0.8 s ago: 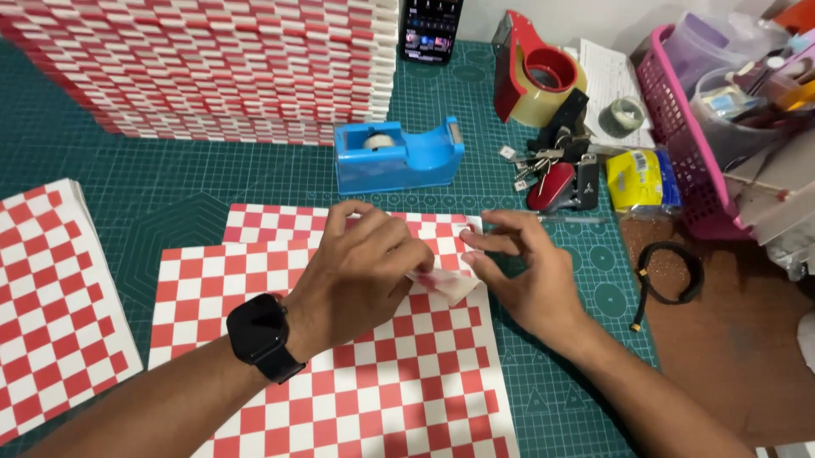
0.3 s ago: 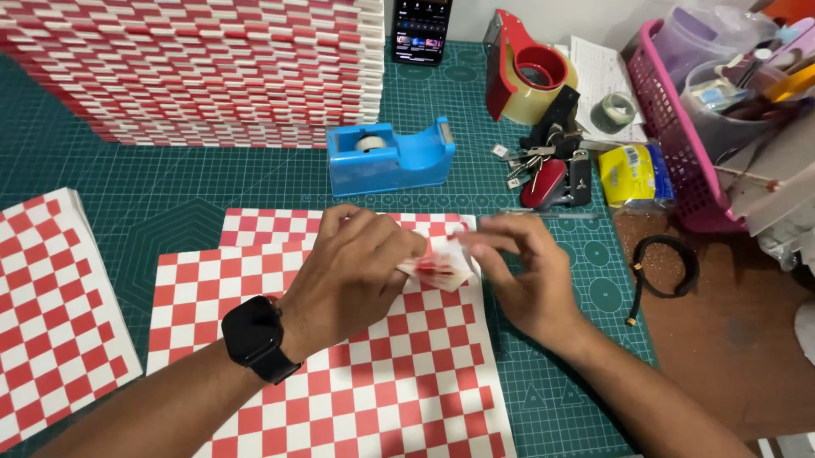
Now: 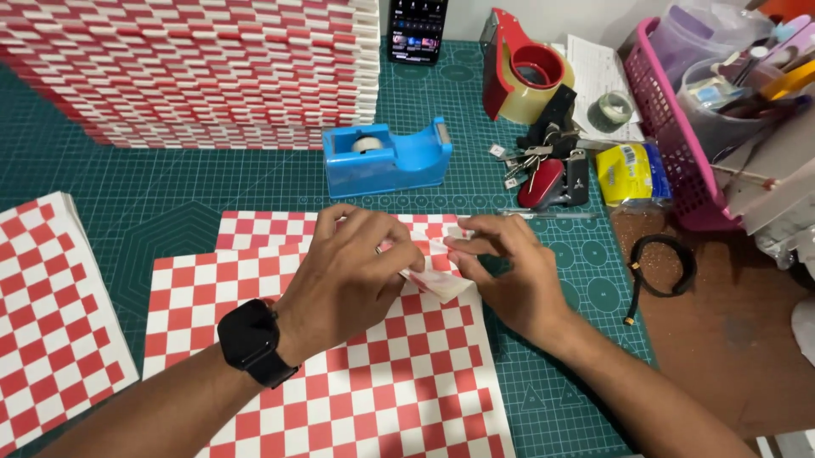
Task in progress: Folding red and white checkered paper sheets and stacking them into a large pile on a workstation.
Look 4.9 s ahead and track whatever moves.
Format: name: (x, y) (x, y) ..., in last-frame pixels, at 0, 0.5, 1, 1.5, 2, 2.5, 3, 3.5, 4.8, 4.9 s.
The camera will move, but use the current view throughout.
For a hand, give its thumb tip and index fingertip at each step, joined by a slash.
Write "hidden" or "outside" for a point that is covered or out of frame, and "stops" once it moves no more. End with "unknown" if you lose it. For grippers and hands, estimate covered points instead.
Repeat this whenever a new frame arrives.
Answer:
red and white checkered paper sheets: (344, 366) (343, 364) (341, 362) (342, 364) (344, 355) (330, 308) (326, 317) (334, 345) (332, 363) (332, 361)
left hand: (389, 257)/(404, 271) (410, 247)/(410, 268) (405, 251)/(401, 265) (389, 255)/(400, 272) (395, 259)/(406, 273) (400, 265)/(418, 260) (410, 263)/(414, 269) (407, 262)/(404, 270) (408, 254)/(403, 267) (406, 254)/(403, 266)
right hand: (452, 262)/(466, 227) (464, 248)/(473, 216) (462, 263)/(477, 236) (453, 257)/(472, 220) (456, 257)/(471, 208) (461, 254)/(472, 211) (465, 264)/(476, 232) (459, 257)/(466, 227) (453, 259)/(461, 225) (453, 260)/(463, 225)

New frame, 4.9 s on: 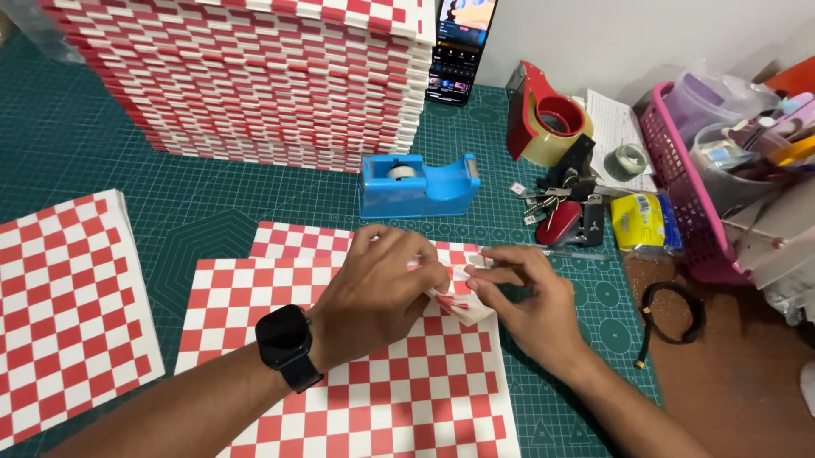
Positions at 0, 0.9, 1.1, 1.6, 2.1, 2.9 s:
right hand: (475, 289)/(486, 256) (490, 291)/(498, 269) (492, 276)/(494, 252) (484, 295)/(499, 265) (478, 288)/(487, 259) (477, 291)/(488, 264)

